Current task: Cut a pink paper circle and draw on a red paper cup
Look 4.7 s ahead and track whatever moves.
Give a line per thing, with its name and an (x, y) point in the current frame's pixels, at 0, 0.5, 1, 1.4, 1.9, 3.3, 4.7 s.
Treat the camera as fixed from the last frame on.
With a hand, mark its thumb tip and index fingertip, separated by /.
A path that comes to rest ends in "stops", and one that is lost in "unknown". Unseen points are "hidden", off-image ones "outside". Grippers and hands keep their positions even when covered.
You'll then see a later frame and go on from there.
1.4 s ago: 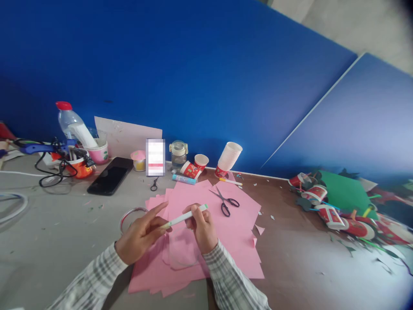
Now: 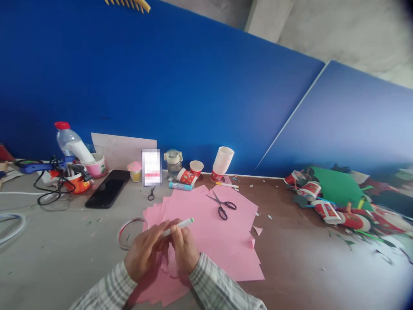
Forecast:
white marker pen: (178, 226) (135, 202) (132, 214) stops
black-handled scissors: (221, 205) (219, 204) (221, 205) (221, 208) (232, 218) (228, 213) (234, 225)
pink paper sheet with traced circle: (201, 229) (201, 229) (201, 229) (201, 229) (205, 241) (217, 246) hidden
left hand: (160, 242)/(168, 224) (124, 217)/(129, 201) (153, 225)/(156, 220) (170, 233)/(170, 230) (181, 227)/(169, 217) (176, 214)/(179, 215) unknown
right hand: (173, 227)/(160, 236) (221, 209)/(220, 201) (226, 206)/(224, 201) (223, 215)/(223, 211) (236, 226)/(232, 216) (230, 225)/(229, 211) (237, 235)/(224, 218)

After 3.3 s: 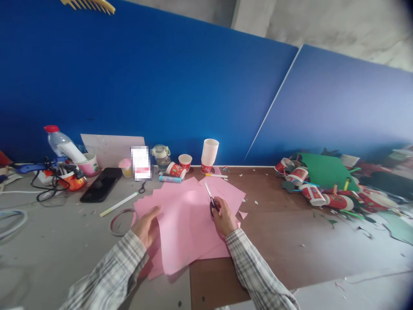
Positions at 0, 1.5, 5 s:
black-handled scissors: (212, 200) (205, 205) hidden
pink paper sheet with traced circle: (187, 224) hidden (168, 203)
right hand: (214, 211)/(213, 198) (209, 216)/(202, 203) unknown

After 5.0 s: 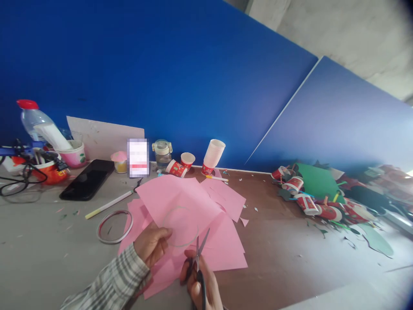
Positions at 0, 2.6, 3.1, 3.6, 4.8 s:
left hand: (175, 231)/(174, 211) (186, 236)/(180, 220) (184, 236)/(180, 221) (184, 236)/(180, 219) (180, 235)/(178, 218)

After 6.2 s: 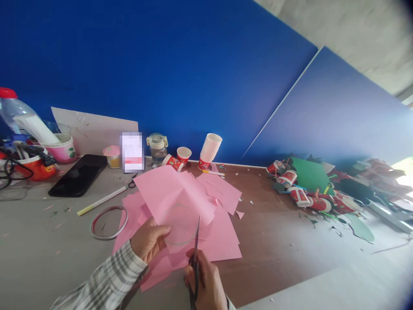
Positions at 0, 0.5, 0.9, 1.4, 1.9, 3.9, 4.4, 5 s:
black-handled scissors: (196, 253) (195, 252) (195, 253) (195, 252) (194, 252) (189, 259) stops
left hand: (173, 229)/(175, 208) (172, 229)/(174, 211) (173, 230)/(176, 212) (173, 232)/(176, 214) (172, 232)/(175, 213) (166, 215)/(167, 203) stops
right hand: (186, 267)/(186, 260) (182, 269)/(183, 262) (184, 269)/(183, 261) (185, 267)/(183, 262) (183, 266)/(183, 262) (177, 273)/(179, 271) (177, 275)/(178, 273) (186, 278)/(178, 273)

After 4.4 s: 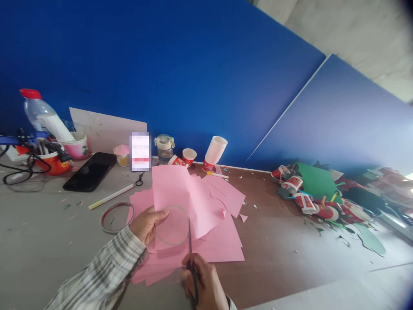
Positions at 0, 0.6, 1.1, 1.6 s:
black-handled scissors: (192, 257) (192, 257) (193, 246) (194, 238)
right hand: (181, 271)/(182, 270) (190, 273)/(182, 269) (189, 260)/(184, 257) (194, 246)/(185, 250)

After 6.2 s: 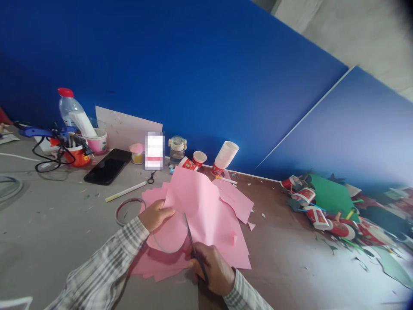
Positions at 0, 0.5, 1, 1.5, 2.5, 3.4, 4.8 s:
right hand: (187, 264)/(187, 262) (188, 265)/(189, 264) (189, 264)/(190, 263) (194, 266)/(190, 264) (190, 264)/(192, 262) (194, 260)/(192, 262) (191, 262)/(197, 263)

